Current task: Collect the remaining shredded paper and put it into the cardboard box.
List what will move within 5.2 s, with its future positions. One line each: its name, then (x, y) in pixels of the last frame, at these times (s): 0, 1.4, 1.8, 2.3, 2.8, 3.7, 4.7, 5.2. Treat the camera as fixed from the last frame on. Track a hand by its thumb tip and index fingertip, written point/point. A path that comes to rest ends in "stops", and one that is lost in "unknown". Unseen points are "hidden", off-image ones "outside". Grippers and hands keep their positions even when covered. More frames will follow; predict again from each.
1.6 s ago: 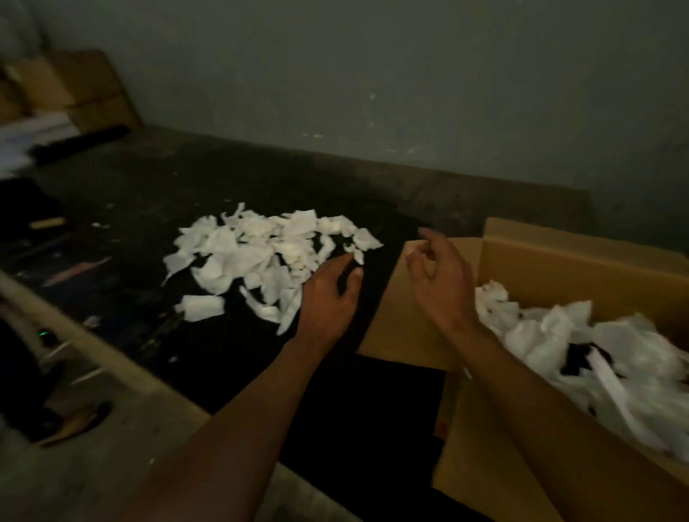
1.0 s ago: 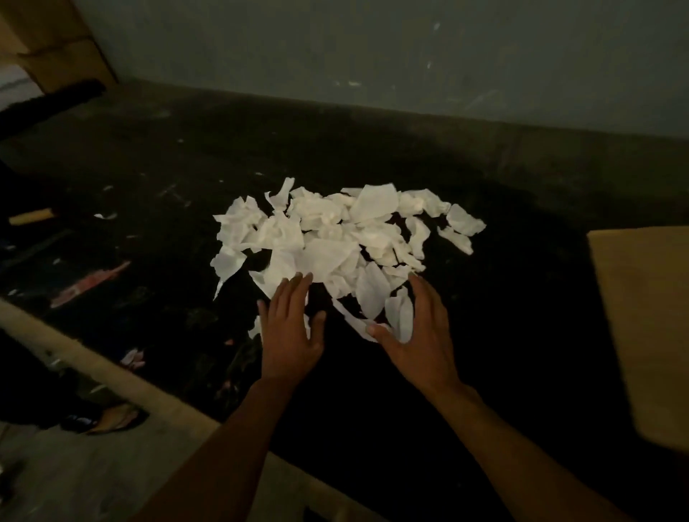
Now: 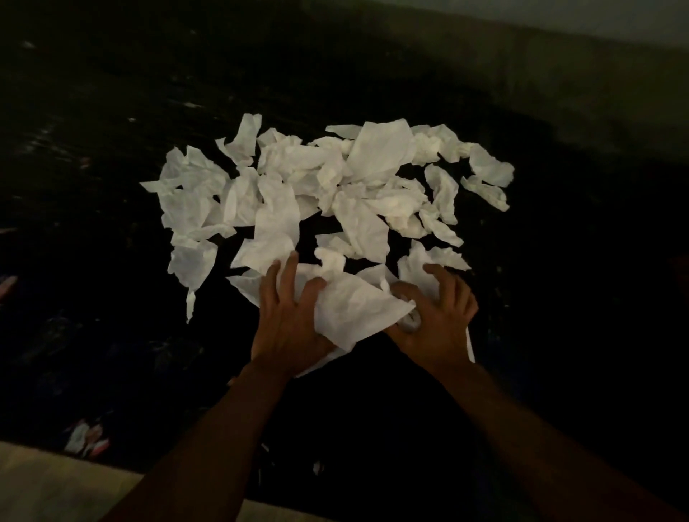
handful of torn white paper: (328, 310) (327, 303) (329, 304) (440, 216) outside outside hidden hidden
handful of torn white paper: (415, 293) (405, 293) (429, 270) (602, 160) outside outside hidden hidden
left hand: (354, 335)/(321, 285) (318, 297)/(322, 270) (353, 263)/(324, 219) (550, 148)/(510, 27) outside outside outside (455, 382)/(432, 346)
right hand: (381, 310)/(394, 286) (395, 292)/(404, 283) (406, 276)/(422, 228) (610, 148)/(623, 81) outside outside outside (580, 331)/(571, 274)

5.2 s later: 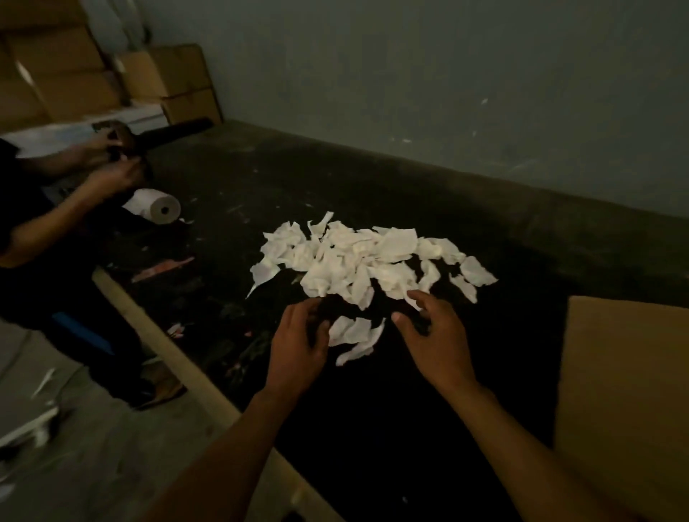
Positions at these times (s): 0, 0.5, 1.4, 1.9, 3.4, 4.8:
small wad of white paper: (321, 280) (321, 280) (332, 275) (335, 283) (314, 280) outside
small wad of white paper: (356, 337) (356, 337) (355, 283) (350, 292) (361, 298) outside
left hand: (326, 322)/(320, 298) (301, 303)/(303, 285) (336, 284)/(339, 255) (327, 280)/(337, 273) (319, 273)/(320, 254) outside
right hand: (394, 314)/(407, 291) (317, 318)/(340, 302) (350, 280)/(360, 269) (345, 290)/(356, 270) (350, 288)/(363, 276) outside

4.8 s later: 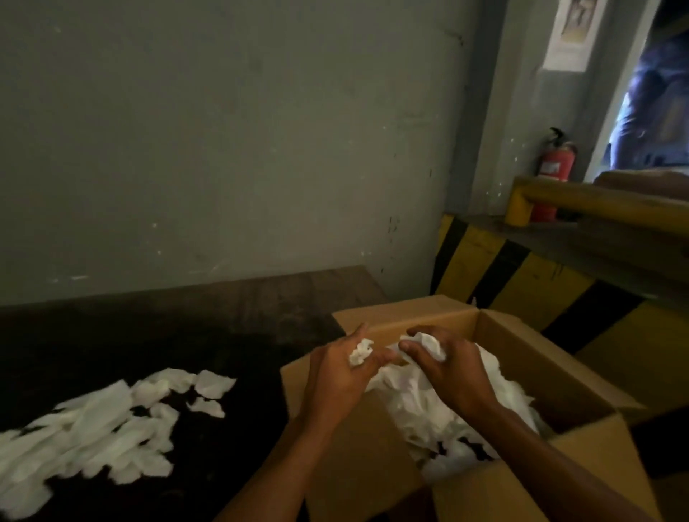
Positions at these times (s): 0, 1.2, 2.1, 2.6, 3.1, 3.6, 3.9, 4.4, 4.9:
left hand: (394, 352)/(368, 323) (415, 328)/(403, 323) outside outside outside outside outside outside outside
right hand: (401, 343)/(405, 333) (461, 341)/(468, 318) outside/(18, 492) outside outside outside outside outside outside

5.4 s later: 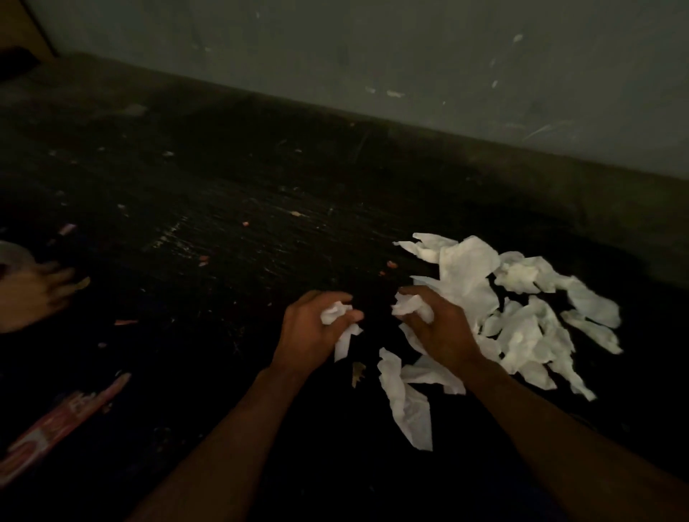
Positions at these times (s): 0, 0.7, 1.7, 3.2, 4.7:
crumpled white paper scraps: (340, 323) outside outside hidden hidden
crumpled white paper scraps: (412, 310) outside outside hidden hidden
bunch of white paper strips: (407, 400) (407, 400) (407, 400) (407, 400) (440, 372)
bunch of white paper scraps: (533, 339) (533, 339) (533, 339) (533, 339) (520, 362)
left hand: (356, 313)/(350, 297) outside outside outside/(675, 453) (477, 374)/(473, 352)
right hand: (401, 312)/(401, 291) outside outside outside (512, 371)/(516, 363)

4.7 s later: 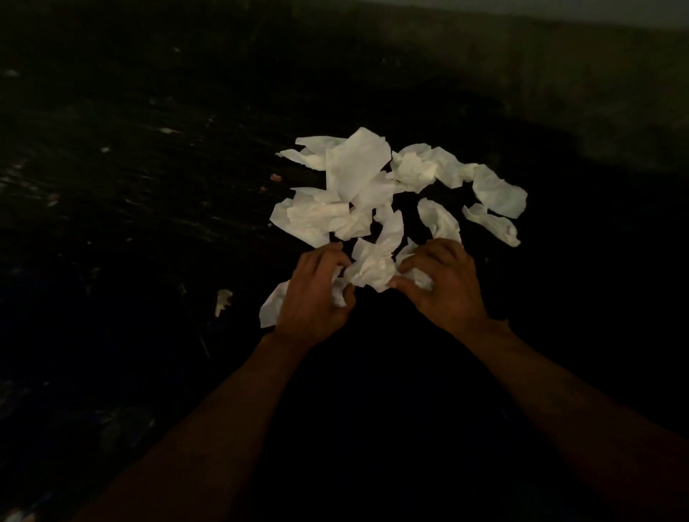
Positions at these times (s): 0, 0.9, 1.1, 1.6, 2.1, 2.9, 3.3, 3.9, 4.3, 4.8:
bunch of white paper strips: (323, 291) (365, 271) (369, 282) (366, 289) (342, 313) (653, 336) outside outside hidden hidden
bunch of white paper scraps: (407, 269) (419, 290) (422, 294) (416, 304) (431, 333) hidden hidden outside hidden hidden
left hand: (353, 287)/(347, 264) (386, 287)/(373, 269) (374, 283)/(364, 281) (377, 287)/(365, 291) (366, 312)/(359, 292) unknown
right hand: (392, 279)/(400, 271) (408, 295)/(420, 277) (415, 289)/(423, 266) (412, 296)/(419, 286) (415, 314)/(418, 301) unknown

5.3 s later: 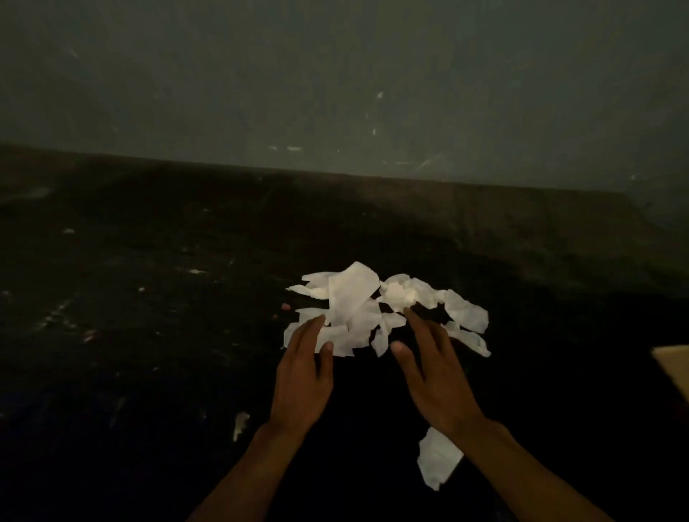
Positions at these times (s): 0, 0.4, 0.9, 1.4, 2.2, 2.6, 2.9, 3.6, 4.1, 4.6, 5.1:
large white paper scraps: (321, 334) (321, 334) (331, 312) (332, 338) (666, 329) outside outside outside outside hidden hidden
broad white paper piece: (352, 290) (352, 290) (357, 308) (371, 337) outside outside outside outside outside hidden hidden
left hand: (333, 341)/(325, 313) (317, 378)/(303, 286) (340, 326)/(330, 274) (331, 341)/(327, 302) (653, 326)/(620, 238) outside outside outside outside outside (483, 481)/(437, 373)
right hand: (396, 340)/(404, 303) (342, 301)/(358, 256) (342, 344)/(347, 285) (355, 339)/(355, 318) outside outside outside outside outside outside (496, 399)/(503, 354)

